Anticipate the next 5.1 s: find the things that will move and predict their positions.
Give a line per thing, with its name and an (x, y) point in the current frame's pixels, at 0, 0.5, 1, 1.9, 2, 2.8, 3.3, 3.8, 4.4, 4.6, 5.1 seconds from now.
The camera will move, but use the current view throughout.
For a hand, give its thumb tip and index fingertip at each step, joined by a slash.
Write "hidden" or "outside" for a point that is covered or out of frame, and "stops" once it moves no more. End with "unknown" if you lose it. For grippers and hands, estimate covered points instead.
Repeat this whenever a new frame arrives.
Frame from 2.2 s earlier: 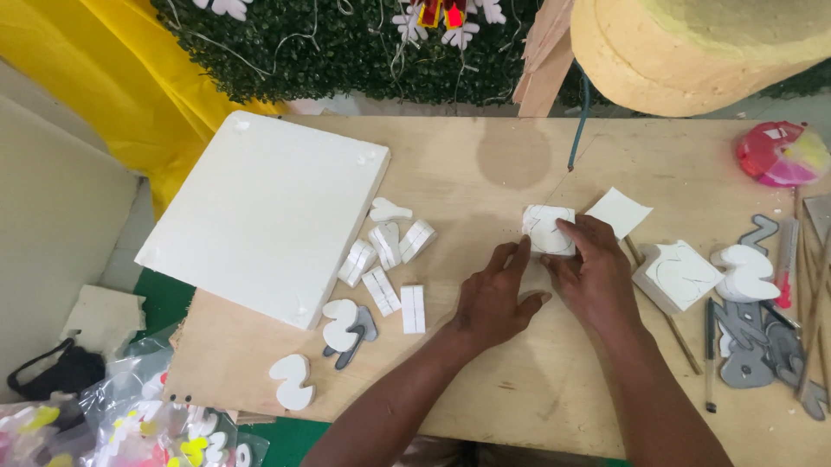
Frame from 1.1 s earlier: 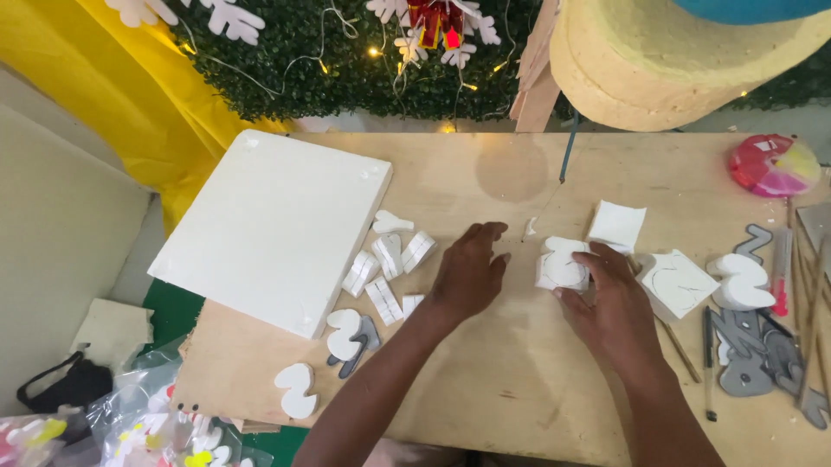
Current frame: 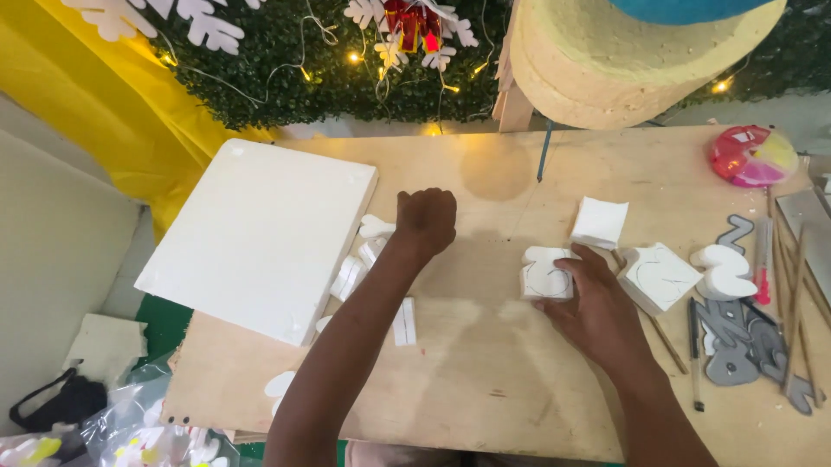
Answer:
white foam block with a traced number 2: (547, 274) (526, 282) (514, 289) (524, 280) (522, 281) (512, 288) (504, 297) (498, 303) (508, 289) (523, 292) (501, 274)
small white foam offcut: (458, 228) (427, 227) stops
left hand: (441, 222)/(442, 222) (466, 251)/(469, 247) (485, 277)/(488, 264) (492, 288)/(494, 258) (500, 300)/(495, 254) (481, 283)/(484, 272) (471, 277)/(486, 269) (467, 273)/(479, 260) (475, 276)/(470, 278) (495, 302)/(484, 272) (500, 297)/(480, 259)
right hand: (545, 301)/(560, 263) (528, 317)/(546, 268) (522, 325)/(534, 274) (519, 319)/(544, 264) (519, 317)/(542, 264) (554, 288)/(549, 263) (539, 298)/(533, 263) (538, 304)/(525, 282) (538, 303)/(533, 270) (553, 285)/(537, 264) (531, 303)/(534, 274)

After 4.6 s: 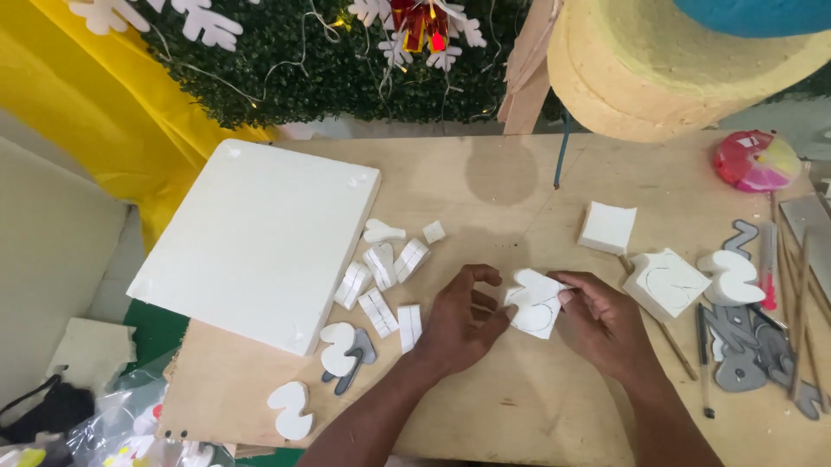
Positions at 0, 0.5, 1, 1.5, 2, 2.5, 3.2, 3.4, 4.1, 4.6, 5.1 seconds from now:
white foam block with a traced number 2: (535, 302) (511, 282) (511, 279) (508, 268) (508, 265) (507, 263) (507, 262) (507, 261) stops
left hand: (508, 313)/(495, 281) (511, 306)/(489, 268) (500, 305)/(494, 267) (486, 291)/(490, 256) (474, 288)/(490, 253) (474, 283)/(490, 251) stops
right hand: (565, 295)/(547, 273) (541, 313)/(543, 282) (536, 317)/(534, 288) (538, 323)/(534, 294) stops

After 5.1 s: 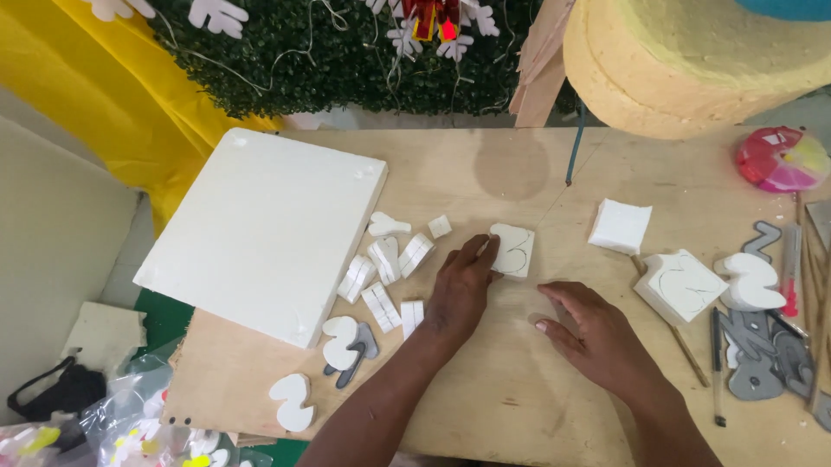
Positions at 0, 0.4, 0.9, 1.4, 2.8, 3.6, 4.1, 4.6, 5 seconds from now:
white foam block with a traced number 2: (512, 250) (512, 249) (512, 248) (512, 248) (503, 261) (531, 327) (536, 337) (539, 342) (554, 308)
left hand: (483, 274)/(496, 239) (486, 272)/(496, 238) (483, 272)/(497, 238) (490, 271)/(495, 237) (481, 287)/(484, 254) (482, 300)/(498, 286) (497, 317)/(514, 305) (487, 310)/(496, 308) (479, 315)/(466, 331)
right hand: (540, 323)/(540, 290) (540, 323)/(539, 290) (541, 322)/(540, 291) (540, 322)/(540, 292) (543, 325)/(541, 291) (547, 323)/(527, 296) (533, 369)/(528, 301) (539, 370)/(530, 308) (547, 334)/(559, 273)

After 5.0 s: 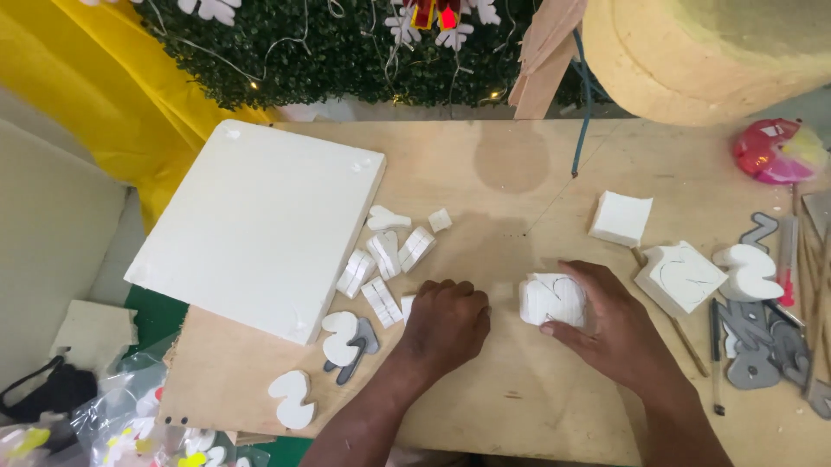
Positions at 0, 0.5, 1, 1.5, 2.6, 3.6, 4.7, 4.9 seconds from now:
white foam block with a traced number 2: (553, 300) (559, 295) (551, 297) (543, 296) (549, 292) (559, 255) (553, 247) (552, 246)
left hand: (477, 307)/(465, 324) (523, 332)/(520, 288) (520, 323)/(519, 278) (516, 324)/(516, 280) (519, 318)/(517, 274) (540, 334)/(510, 262) (548, 319)/(520, 249) (548, 318)/(518, 249)
right hand: (546, 326)/(558, 265) (544, 323)/(562, 262) (547, 331)/(568, 268) (557, 322)/(560, 268) (542, 327)/(560, 267) (572, 285)/(556, 240) (568, 279)/(552, 238) (568, 277)/(551, 237)

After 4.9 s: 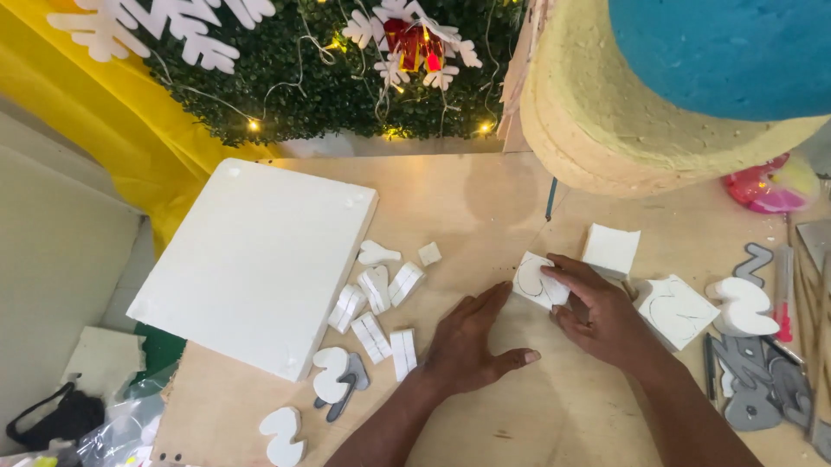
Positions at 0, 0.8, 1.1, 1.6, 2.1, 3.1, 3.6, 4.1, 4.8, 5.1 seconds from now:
left hand: (535, 357)/(507, 285) (535, 354)/(506, 282) (535, 353)/(507, 281) (534, 349)/(507, 279) (535, 349)/(506, 278) (527, 344)/(507, 277) (526, 341)/(505, 274) stops

